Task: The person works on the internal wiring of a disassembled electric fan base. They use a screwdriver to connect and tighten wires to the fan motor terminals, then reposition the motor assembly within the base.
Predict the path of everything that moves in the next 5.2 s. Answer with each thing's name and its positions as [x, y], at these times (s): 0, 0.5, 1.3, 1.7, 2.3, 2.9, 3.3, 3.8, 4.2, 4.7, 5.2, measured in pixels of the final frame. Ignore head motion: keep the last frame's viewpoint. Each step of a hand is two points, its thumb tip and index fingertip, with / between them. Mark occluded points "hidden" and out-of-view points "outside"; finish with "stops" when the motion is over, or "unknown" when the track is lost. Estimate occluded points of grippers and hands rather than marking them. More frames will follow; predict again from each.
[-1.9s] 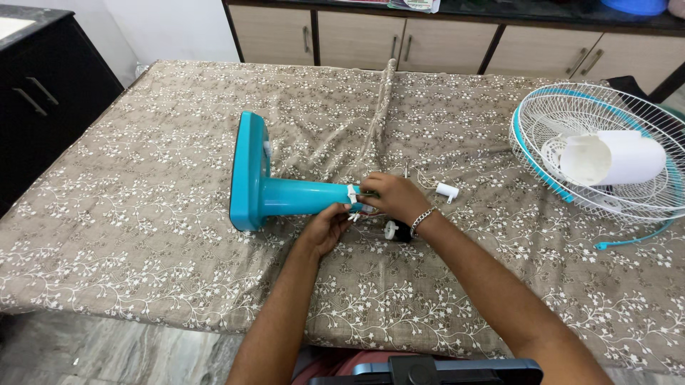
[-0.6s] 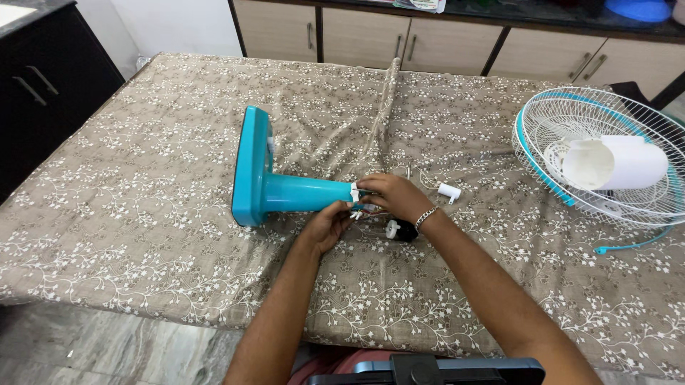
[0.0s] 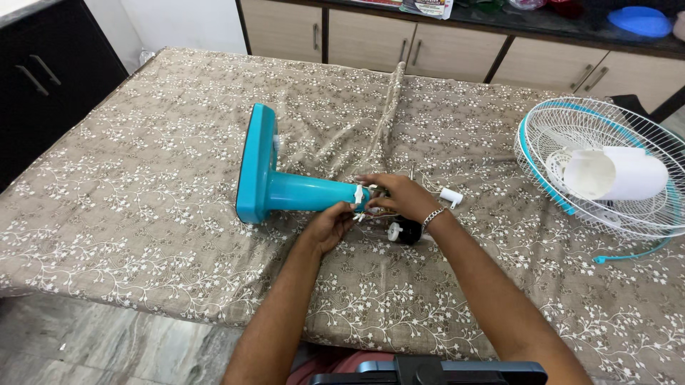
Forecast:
green-handled screwdriver: [374, 189] hidden hidden hidden hidden hidden [354, 195] [356, 190] [356, 190] [355, 195] [355, 201]
right hand: [368, 207]/[360, 182] [376, 202]/[355, 189] [359, 209]/[349, 197] [350, 206]/[350, 192] [359, 209]/[355, 188] [360, 208]/[352, 196] [355, 208]/[352, 193] [351, 204]/[350, 192] [349, 206]/[363, 189] [368, 204]/[351, 200] [362, 202]/[352, 199]

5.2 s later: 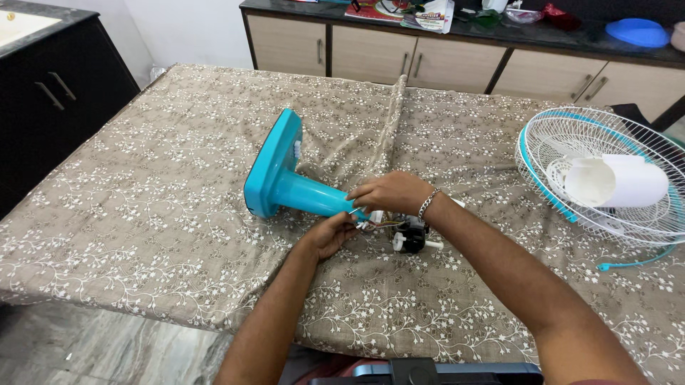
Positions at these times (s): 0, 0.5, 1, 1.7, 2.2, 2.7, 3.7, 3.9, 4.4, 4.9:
teal fan base: [291, 187] [290, 188] [290, 189] [289, 188] [292, 187] [293, 182] [289, 170] [286, 175] [285, 186] [286, 181]
fan motor assembly: [409, 235] [409, 235] [409, 235] [410, 212] [413, 212] [415, 210] [414, 218] [418, 219] [417, 216] [412, 214]
green-handled screwdriver: [358, 209] [355, 204] [359, 200] hidden hidden hidden [440, 175] [441, 174] [429, 172] [422, 175]
left hand: [352, 216]/[357, 212] [355, 220]/[357, 210] [353, 219]/[359, 211] [357, 213]/[363, 211] [356, 214]/[361, 206] [361, 210]/[358, 198] [338, 187]/[348, 171] [346, 185]/[348, 174] [356, 193]/[342, 190] [351, 195]/[339, 190]
right hand: [365, 209]/[355, 207] [356, 214]/[354, 203] [363, 220]/[365, 201] [397, 263]/[400, 231] [405, 247]/[403, 239] [414, 238]/[413, 231] [421, 211]/[429, 185] [422, 209]/[430, 184] [415, 199]/[422, 178] [407, 195]/[413, 181]

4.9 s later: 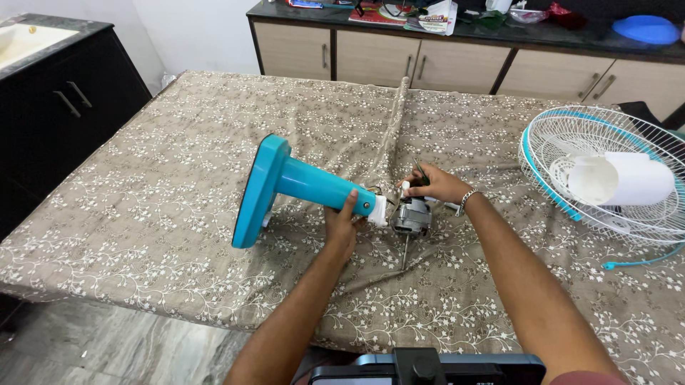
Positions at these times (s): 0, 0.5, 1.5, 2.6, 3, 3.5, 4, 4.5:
fan motor assembly: [412, 212] [412, 212] [403, 220] stops
green-handled screwdriver: [422, 174] [421, 176] [391, 174] [387, 175] [383, 180] [378, 183] [377, 182] [373, 178]
left hand: [353, 194]/[341, 189] [357, 187]/[338, 189] [345, 196]/[335, 198] [345, 195]/[331, 194] stops
right hand: [408, 194]/[414, 180] [407, 192]/[411, 182] [396, 190]/[385, 158] [386, 176]/[384, 172] [380, 182]/[382, 177] [375, 189]/[375, 164] [375, 186]/[370, 169] [373, 180]/[366, 163]

